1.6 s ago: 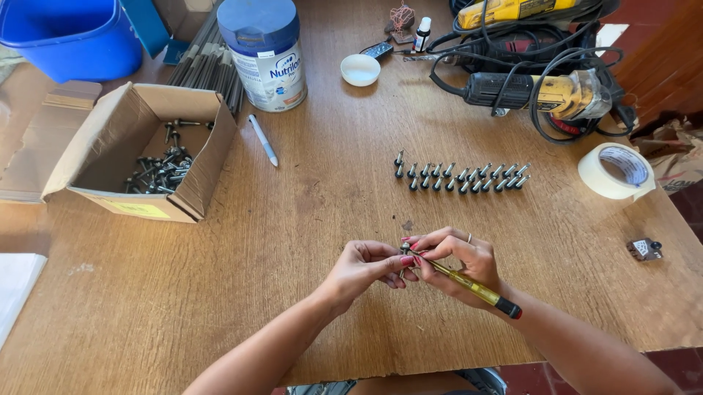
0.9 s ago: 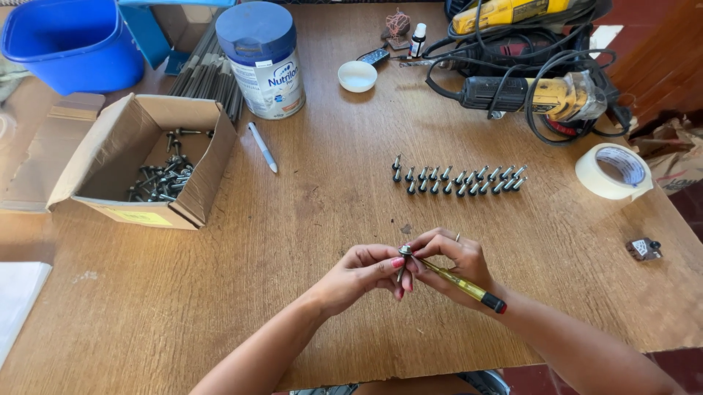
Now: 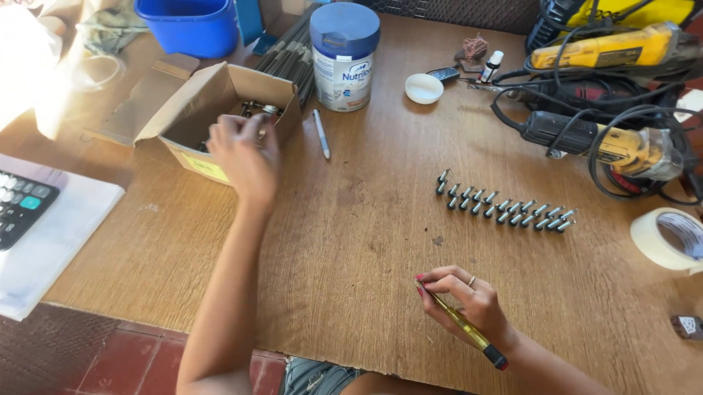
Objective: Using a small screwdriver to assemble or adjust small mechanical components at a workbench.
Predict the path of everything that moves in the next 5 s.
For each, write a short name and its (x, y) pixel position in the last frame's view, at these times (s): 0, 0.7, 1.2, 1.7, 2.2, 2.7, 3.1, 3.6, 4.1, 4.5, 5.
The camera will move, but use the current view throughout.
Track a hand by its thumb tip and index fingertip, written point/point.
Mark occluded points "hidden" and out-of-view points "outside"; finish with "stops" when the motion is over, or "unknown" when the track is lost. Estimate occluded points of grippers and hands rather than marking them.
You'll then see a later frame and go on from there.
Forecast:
yellow screwdriver with black and red cap: (461, 323) (468, 322) (470, 329) (491, 287) (484, 283) (487, 284) (485, 298) (492, 292) (492, 298) stops
metal screw with black washer: (443, 177) (443, 177) (447, 177) (443, 207) (441, 246) (432, 246) (432, 247) (435, 256) stops
left hand: (266, 125)/(263, 117) (433, 168)/(433, 157) (457, 170)/(454, 170) (429, 200)/(432, 199) (437, 258)/(439, 252) (438, 245)/(448, 252) (434, 248)/(444, 262) (437, 255)/(447, 268) stops
right hand: (421, 296)/(429, 294) (427, 292)/(436, 292) (428, 298)/(438, 296) (456, 251)/(436, 248) (453, 246)/(443, 242) (457, 243)/(444, 240) (449, 262)/(459, 252) (443, 261)/(454, 259) (445, 264)/(455, 269) (447, 266)/(460, 270) (443, 262)/(452, 267)

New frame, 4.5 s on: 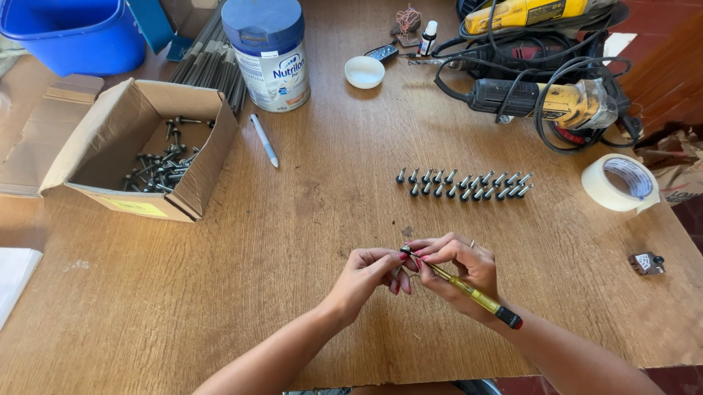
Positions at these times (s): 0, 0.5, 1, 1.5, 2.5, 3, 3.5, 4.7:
left hand: (402, 253)/(416, 269) (403, 258)/(414, 268) (402, 260)/(415, 267) (401, 261)/(410, 270) (404, 264)/(400, 278) (404, 257)/(412, 259) (408, 257)/(413, 253) (407, 261)/(418, 262)

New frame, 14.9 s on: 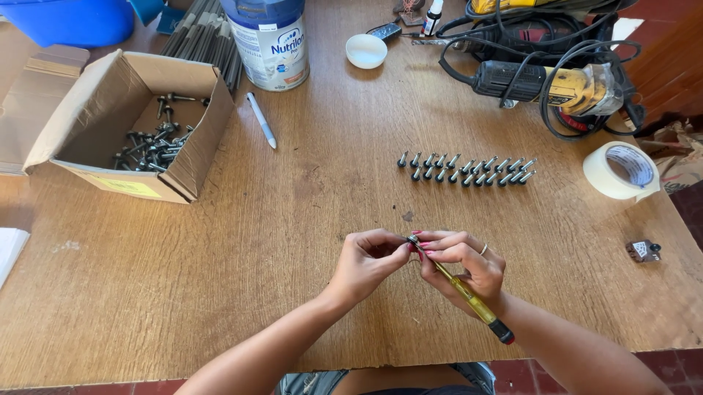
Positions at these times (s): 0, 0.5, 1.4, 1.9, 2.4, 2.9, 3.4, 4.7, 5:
yellow screwdriver with black and red cap: (464, 291) (462, 292) (459, 264) (478, 270) (468, 275) (475, 279) (469, 277) stops
right hand: (413, 253)/(426, 259) (414, 252)/(426, 258) (416, 245)/(408, 231) (439, 242)/(435, 226) (424, 251)/(433, 244) (420, 250)/(432, 252) (418, 250)/(428, 255) stops

